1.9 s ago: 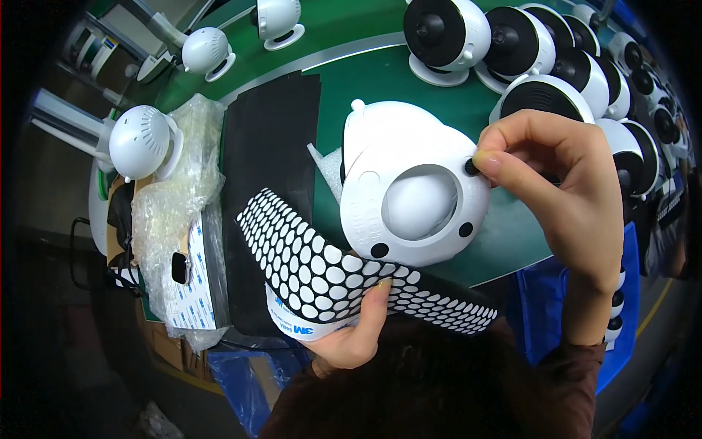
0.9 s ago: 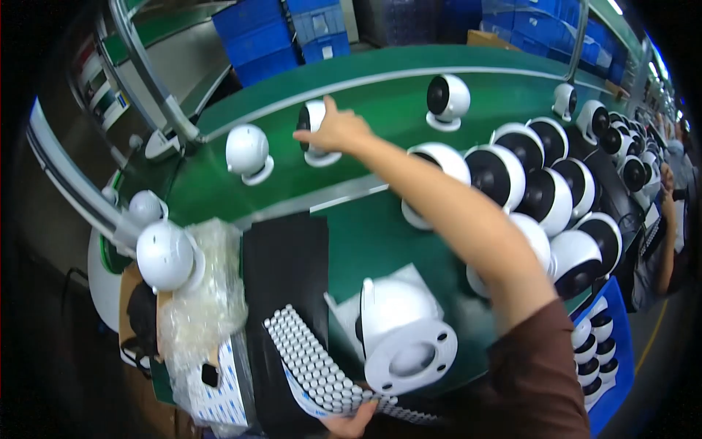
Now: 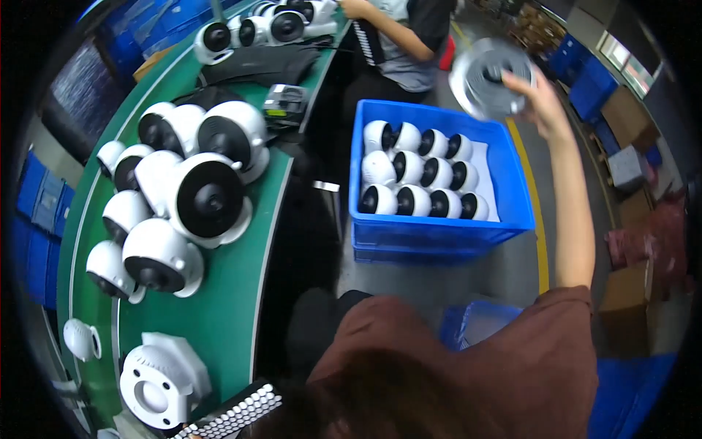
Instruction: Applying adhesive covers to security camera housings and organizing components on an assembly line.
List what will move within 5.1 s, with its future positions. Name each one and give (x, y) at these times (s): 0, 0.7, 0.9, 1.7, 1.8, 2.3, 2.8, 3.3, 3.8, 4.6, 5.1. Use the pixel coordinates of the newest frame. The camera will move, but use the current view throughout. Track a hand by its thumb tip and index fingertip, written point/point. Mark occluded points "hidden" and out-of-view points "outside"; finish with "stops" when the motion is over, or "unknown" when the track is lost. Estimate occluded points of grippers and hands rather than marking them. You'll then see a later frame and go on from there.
sheet of round adhesive pads: (233, 417) outside (210, 433) outside outside (211, 434) outside outside outside outside outside
white round camera housing: (490, 79) (500, 211) (494, 213) (494, 213) (494, 213) (494, 213) (494, 213) (494, 213) hidden hidden hidden
white round camera housing: (80, 339) (80, 339) (80, 339) (72, 287) (39, 274) (508, 133) (481, 179) hidden hidden hidden hidden
left hand: (276, 358)/(203, 373) outside outside outside outside (223, 419)/(219, 419) outside outside outside outside (202, 434)/(182, 438)
right hand: (498, 75)/(499, 55) (500, 212)/(500, 200) (431, 101)/(431, 83) (56, 276)/(63, 267) unknown

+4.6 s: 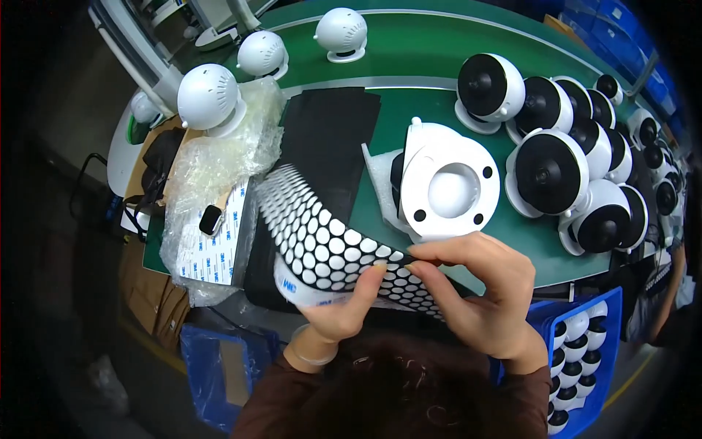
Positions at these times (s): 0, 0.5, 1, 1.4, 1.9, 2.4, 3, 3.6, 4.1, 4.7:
sheet of round adhesive pads: (335, 258) (342, 263) (349, 266) (338, 249) (358, 234) (360, 225) (355, 228) (296, 254) (285, 243) (291, 239)
white round camera housing: (448, 181) (448, 181) (448, 181) (448, 181) (437, 180) (436, 175) (432, 178) (297, 19) outside outside
white round camera housing: (262, 55) (262, 55) (262, 55) (262, 55) (262, 55) (262, 55) (262, 55) (262, 55) (262, 55) outside
left hand: (376, 275)/(338, 229) (396, 276)/(375, 243) (398, 273)/(387, 248) (388, 261)/(361, 225) (406, 266)/(386, 200) (404, 264)/(373, 197) (400, 267)/(362, 199) (297, 264)/(262, 225) (317, 274)/(322, 254) (330, 271)/(331, 257)
right hand: (427, 268)/(426, 253) (439, 265)/(442, 255) (440, 264)/(442, 252) (444, 260)/(442, 246) (452, 166)/(455, 166) (452, 167)/(455, 167) (435, 159)/(437, 142) (319, 21)/(316, 23) (361, 27)/(369, 3) (428, 31)/(440, 34)

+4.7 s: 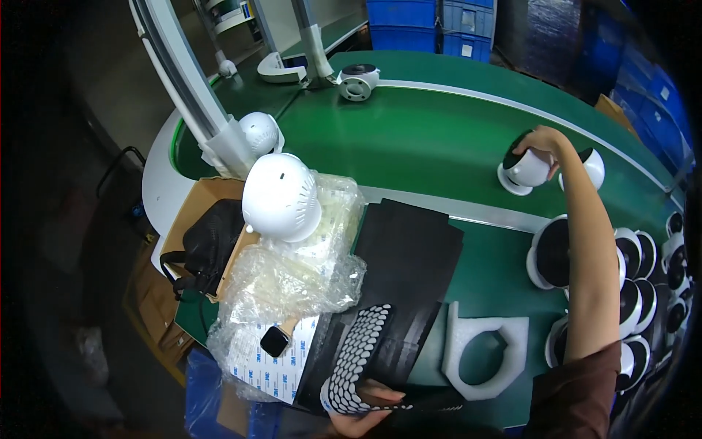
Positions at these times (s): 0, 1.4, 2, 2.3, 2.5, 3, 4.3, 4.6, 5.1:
sheet of round adhesive pads: (353, 373) (449, 401) (427, 407) (422, 406) (429, 399) (452, 427) (439, 433) (431, 412) (422, 413)
white round camera housing: (526, 165) (511, 398) (508, 406) (517, 380) (510, 366) stops
white foam holder: (484, 353) (484, 353) (484, 353) (470, 334) (477, 340) stops
left hand: (385, 407)/(390, 398) (455, 417)/(463, 361) (430, 415)/(435, 367) (426, 403)/(431, 370) (433, 392)/(434, 357) (462, 424)/(460, 399) (462, 432)/(458, 420) (452, 418)/(438, 374) (445, 437)/(460, 382)
right hand: (514, 151)/(522, 151) (506, 414)/(534, 343) (513, 404)/(518, 334) (517, 379)/(526, 312) (517, 365)/(533, 294) (511, 428)/(523, 411) (489, 428)/(496, 428) (518, 407)/(524, 404) (498, 401)/(501, 396)

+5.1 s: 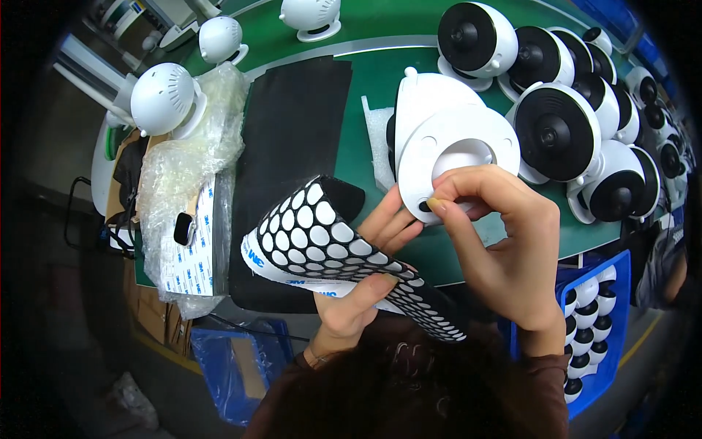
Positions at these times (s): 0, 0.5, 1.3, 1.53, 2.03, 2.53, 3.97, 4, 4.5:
sheet of round adhesive pads: (335, 247) (330, 246) (320, 249) (327, 259) (309, 249) (240, 177) (374, 263) (367, 253) (362, 258)
white round camera housing: (310, 14) (310, 14) (310, 14) outside hidden (596, 398) hidden hidden hidden
left hand: (385, 282)/(383, 194) (389, 288)/(385, 192) (378, 271)/(372, 209) (385, 300)/(388, 244) (319, 246)/(330, 212) (229, 147)/(249, 129) (387, 239)/(364, 213) (388, 239)/(362, 211) (416, 263)/(365, 220)
right hand: (450, 206)/(450, 194) (451, 210)/(452, 197) outside outside unknown

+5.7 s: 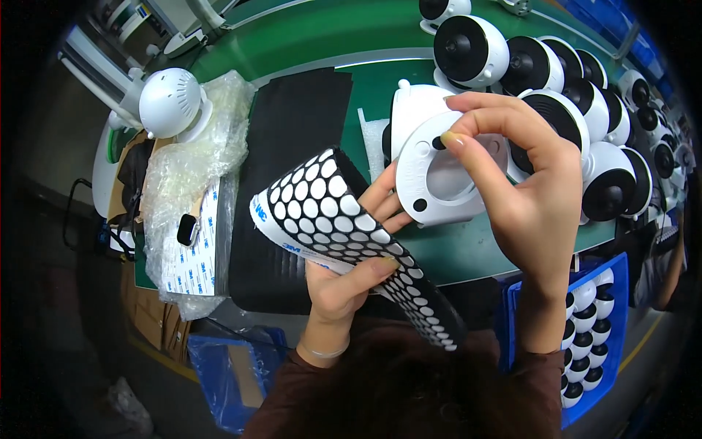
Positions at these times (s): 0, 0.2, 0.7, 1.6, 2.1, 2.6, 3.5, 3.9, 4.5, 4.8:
sheet of round adhesive pads: (346, 228) (340, 228) (340, 227) (326, 246) (350, 245) (364, 243) (364, 253) (364, 243) (365, 234) (369, 232)
left hand: (390, 268)/(384, 178) (391, 267)/(400, 199) (393, 267)/(409, 220) (377, 270)/(341, 215) (415, 255)/(357, 208) (420, 258)/(335, 199) (410, 270)/(354, 209) (404, 245)/(354, 185) (410, 246)/(370, 178) (415, 247)/(375, 176)
right hand: (465, 147)/(468, 137) (454, 148)/(462, 137) (447, 148)/(456, 138) (447, 263)/(447, 240) (450, 252)/(459, 239) (461, 246)/(470, 238) (460, 252)/(470, 239) (504, 206)/(504, 199) (496, 208)/(497, 200) (493, 210)/(497, 201)

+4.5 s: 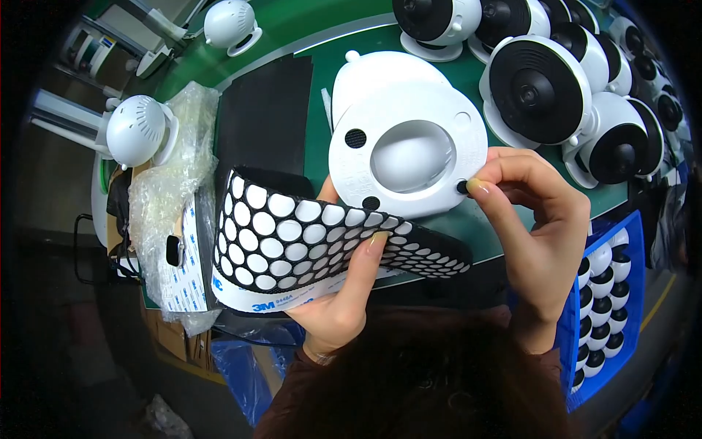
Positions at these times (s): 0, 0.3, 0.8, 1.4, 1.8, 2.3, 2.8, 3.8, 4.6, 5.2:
sheet of round adhesive pads: (318, 241) (320, 241) (298, 276) (318, 281) (320, 272) (320, 230) (316, 224) (286, 242) (280, 266) (260, 280)
white round camera housing: (404, 137) (407, 136) (408, 136) (408, 136) (408, 136) (408, 136) (403, 132) (378, 115) outside outside
left hand: (377, 246)/(314, 178) (381, 248)/(315, 177) (354, 271)/(281, 210) (383, 271)/(311, 234) (375, 269)/(281, 223) (356, 224)/(272, 185) (370, 220)/(323, 188) (336, 244)/(288, 210) (303, 283)/(307, 269) (309, 277)/(306, 265)
right hand: (481, 187)/(482, 176) (479, 189)/(482, 178) (505, 189)/(518, 158) (445, 258)/(451, 245) (446, 242)/(453, 237) (499, 187)/(501, 174) (478, 119)/(480, 115) (439, 107)/(402, 51) (327, 12)/(322, 15) (210, 65)/(184, 44)

